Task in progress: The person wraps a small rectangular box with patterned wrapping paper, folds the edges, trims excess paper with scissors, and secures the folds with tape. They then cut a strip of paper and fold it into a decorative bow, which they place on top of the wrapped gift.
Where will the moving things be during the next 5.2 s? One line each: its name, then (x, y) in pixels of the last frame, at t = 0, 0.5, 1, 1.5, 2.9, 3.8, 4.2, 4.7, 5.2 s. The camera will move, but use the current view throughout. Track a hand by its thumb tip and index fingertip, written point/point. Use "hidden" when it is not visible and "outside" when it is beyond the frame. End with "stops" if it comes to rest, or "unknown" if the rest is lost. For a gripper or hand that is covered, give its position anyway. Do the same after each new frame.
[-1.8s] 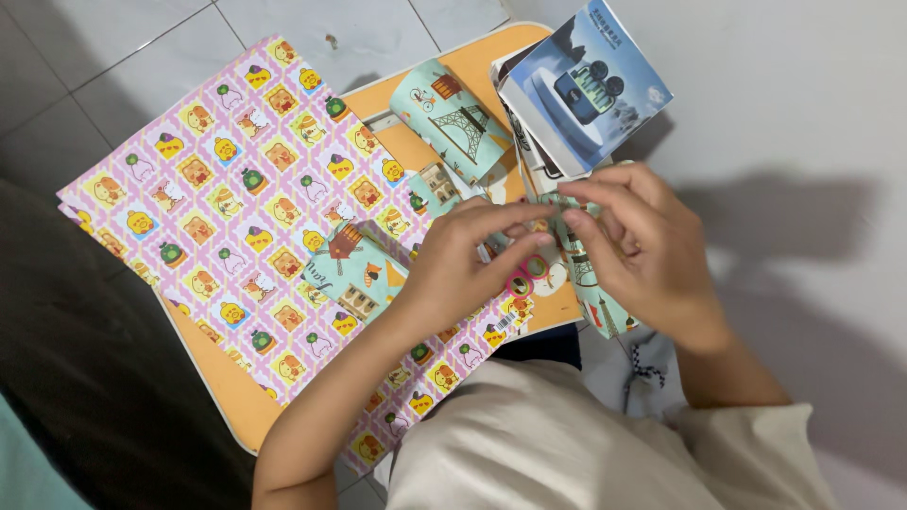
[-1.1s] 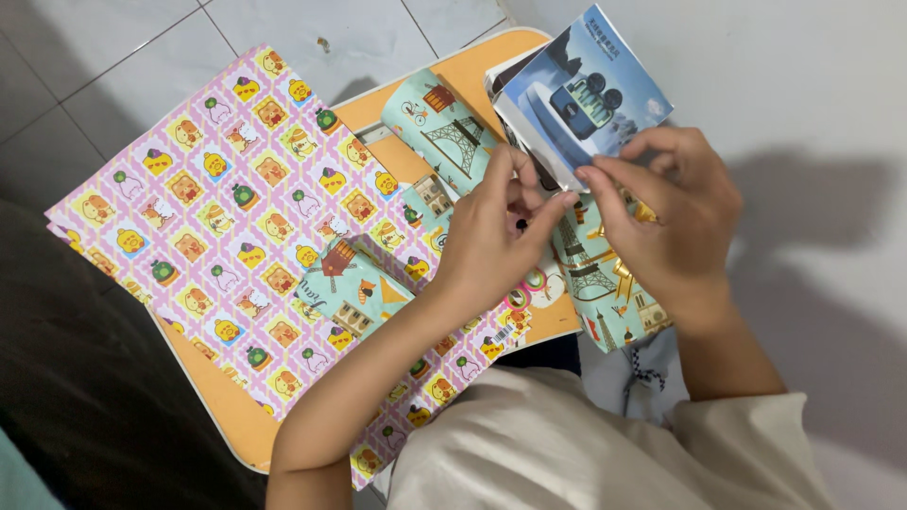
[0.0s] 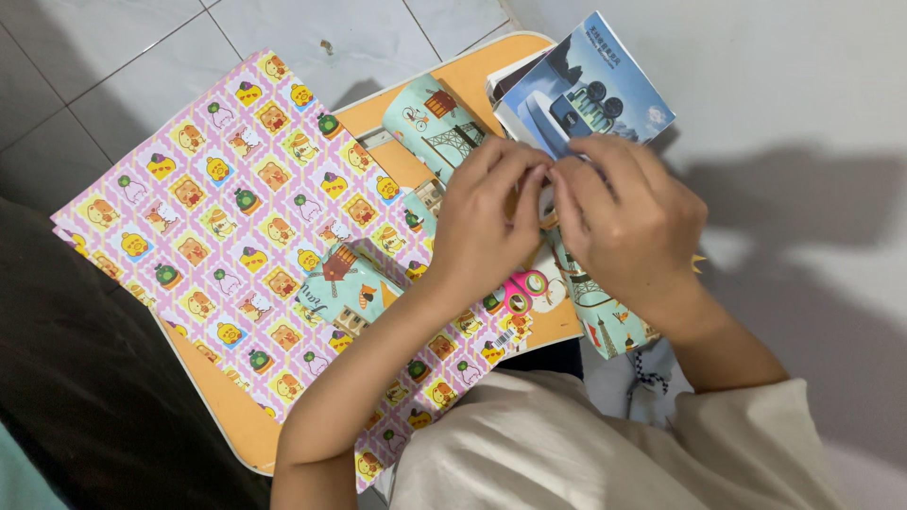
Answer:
small box wrapped in mint paper: (349, 293) (349, 293) (349, 293) (336, 319) (360, 337) (365, 334) (372, 329) (370, 334) (404, 329)
left hand: (537, 175)/(541, 164) (527, 192)/(546, 139) (450, 190)/(456, 135) (408, 363)/(307, 271) (396, 357)/(378, 334) (392, 358)/(378, 334) (389, 357)/(376, 332) (390, 354)/(369, 334) (447, 411)/(447, 399)
right hand: (562, 172)/(564, 165) (588, 153)/(592, 145) (606, 260)/(609, 259) (449, 330)/(446, 333) (398, 288)/(399, 285) (407, 334)/(407, 346) (421, 343)/(420, 346) (401, 338)/(379, 323) (473, 276)/(449, 273)

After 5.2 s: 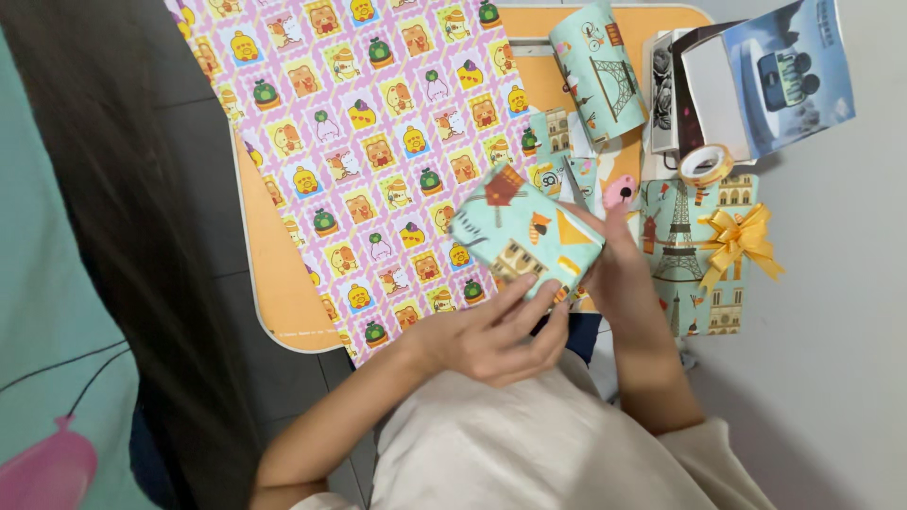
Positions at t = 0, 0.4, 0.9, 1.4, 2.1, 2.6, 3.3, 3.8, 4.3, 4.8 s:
small box wrapped in mint paper: (526, 235) (464, 219) (471, 243) (471, 243) (471, 243) (471, 243) (483, 150) (476, 164) stops
strip of mint wrapping paper with white back: (553, 149) (553, 149) (549, 149) (537, 151) (496, 204) (484, 218) (466, 239) (472, 254) (452, 266) (454, 260)
left hand: (541, 328)/(551, 315) (464, 269)/(443, 225) (532, 152)/(523, 123) (524, 131)/(508, 124) (444, 199)/(477, 199) (452, 230)/(457, 198) (397, 247)/(414, 241) (374, 247)/(390, 250) (351, 279)/(347, 298) (409, 294)/(427, 255)
right hand: (597, 215)/(552, 209) (484, 240)/(492, 208) (560, 196)/(590, 173) (582, 195)/(596, 171) (530, 233)/(530, 208) (513, 228)/(512, 207) (516, 193)/(504, 110) (527, 254)/(525, 228) (575, 280)/(549, 268) (516, 273)/(523, 253)

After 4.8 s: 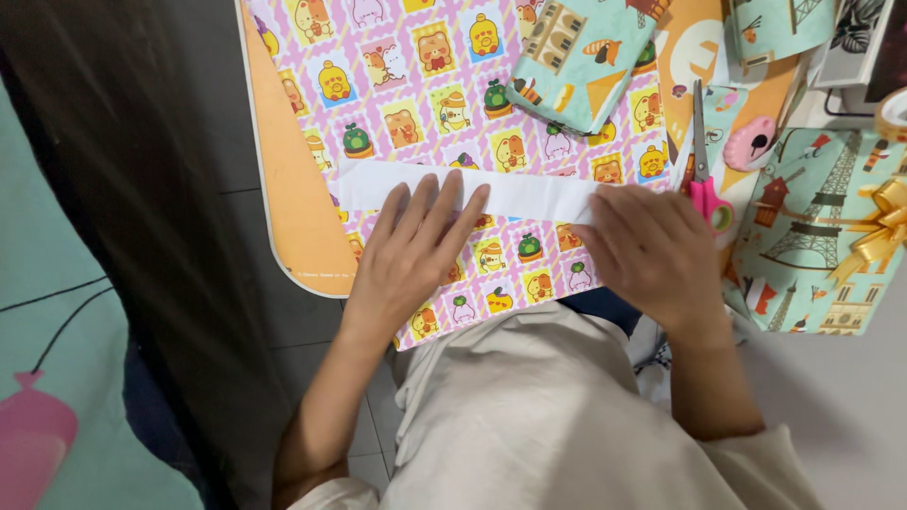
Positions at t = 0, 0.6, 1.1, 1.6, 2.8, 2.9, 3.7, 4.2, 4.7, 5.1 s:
left hand: (444, 230)/(474, 185) (469, 215)/(458, 194) (445, 222)/(450, 190) (443, 225)/(445, 196) (503, 255)/(490, 191) (499, 254)/(486, 191) (501, 259)/(502, 206) (499, 257)/(503, 204) (504, 257)/(504, 202) (454, 238)/(465, 196)
right hand: (579, 221)/(596, 197) (565, 226)/(557, 210) (569, 220)/(565, 205) (520, 223)/(515, 206) (512, 208)/(546, 207) (520, 210)/(548, 204) (617, 219)/(632, 209) (673, 218)/(682, 204) (558, 242)/(552, 219) (559, 221)/(544, 200)

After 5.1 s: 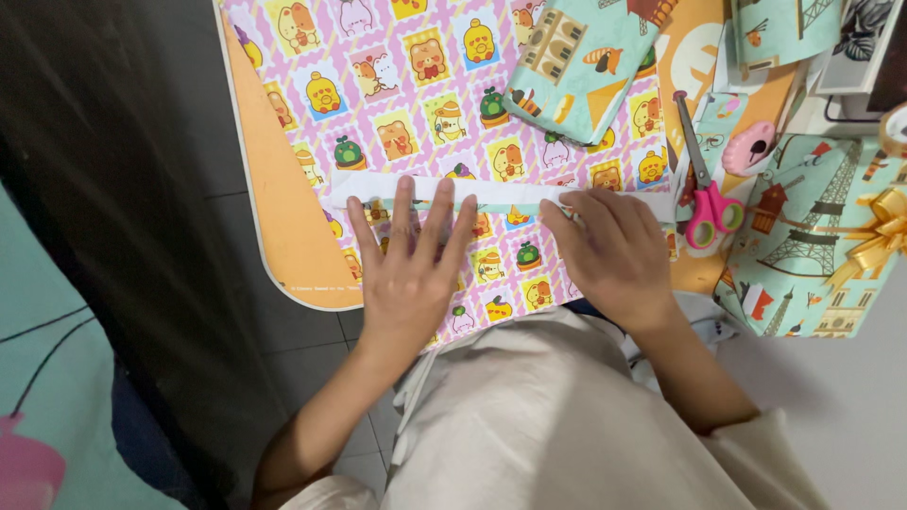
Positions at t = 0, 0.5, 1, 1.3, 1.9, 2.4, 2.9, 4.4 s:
strip of mint wrapping paper with white back: (503, 195) (527, 207) (528, 174) (530, 168) (539, 176) (568, 184) (607, 197) (487, 198)
pink-handled scissors: (704, 184) (704, 184) (712, 183) (705, 176) (673, 250) (606, 274) (602, 269) (676, 184)
left hand: (453, 241)/(466, 199) (457, 245)/(468, 209) (494, 185)/(507, 155) (524, 182)/(518, 149) (536, 190)/(531, 153) (548, 187)/(545, 166) (568, 198)/(560, 138) (459, 250)/(466, 211)
right hand: (561, 224)/(547, 203) (604, 233)/(588, 206) (695, 225)/(720, 214) (682, 218)/(708, 222) (655, 297)/(629, 279) (616, 319)/(591, 322) (598, 316)/(583, 310) (654, 217)/(669, 207)

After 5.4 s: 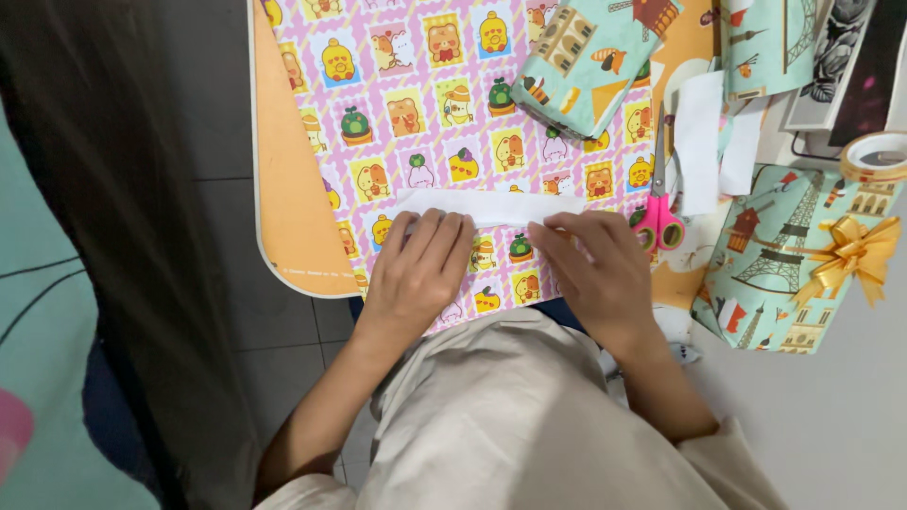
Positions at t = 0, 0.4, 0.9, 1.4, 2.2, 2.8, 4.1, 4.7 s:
strip of mint wrapping paper with white back: (492, 208) (494, 206) (492, 208) (495, 201) (503, 220) (507, 226) (521, 225) (519, 209)
left hand: (457, 249)/(463, 217) (443, 228)/(451, 198) (420, 240)/(429, 208) (456, 227)/(462, 193) (445, 234)/(471, 201) (433, 251)/(449, 216) (502, 238)/(504, 213) (485, 237)/(493, 212)
right hand: (545, 247)/(536, 229) (551, 227)/(550, 210) (558, 255)/(540, 229) (537, 224)/(530, 205) (547, 212)/(552, 202) (577, 237)/(567, 208) (553, 233)/(551, 213) (566, 235)/(551, 214)

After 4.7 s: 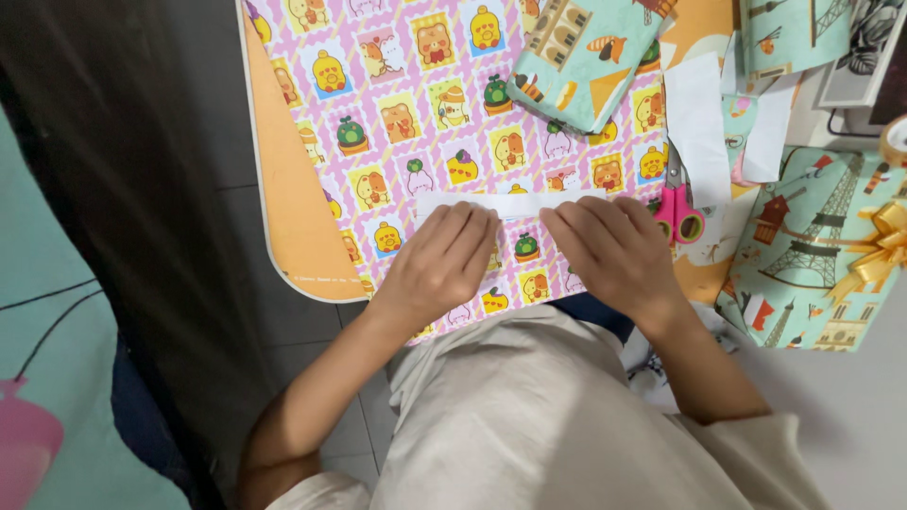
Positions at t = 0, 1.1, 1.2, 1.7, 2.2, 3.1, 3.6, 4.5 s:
strip of mint wrapping paper with white back: (514, 205) (490, 208) (489, 207) (487, 209) (508, 211) (510, 209) (508, 202) (518, 222)
left hand: (481, 237)/(487, 211) (454, 229)/(455, 206) (451, 224)/(449, 207) (437, 215)/(421, 218) (490, 246)/(494, 211) (468, 226)/(474, 193) (460, 232)/(471, 193) (489, 227)/(492, 222)
right hand: (566, 229)/(548, 209) (526, 224)/(511, 209) (518, 222)/(516, 211) (516, 212)/(530, 205) (520, 213)/(534, 205) (589, 212)/(605, 198) (536, 217)/(528, 198) (547, 228)/(544, 214)

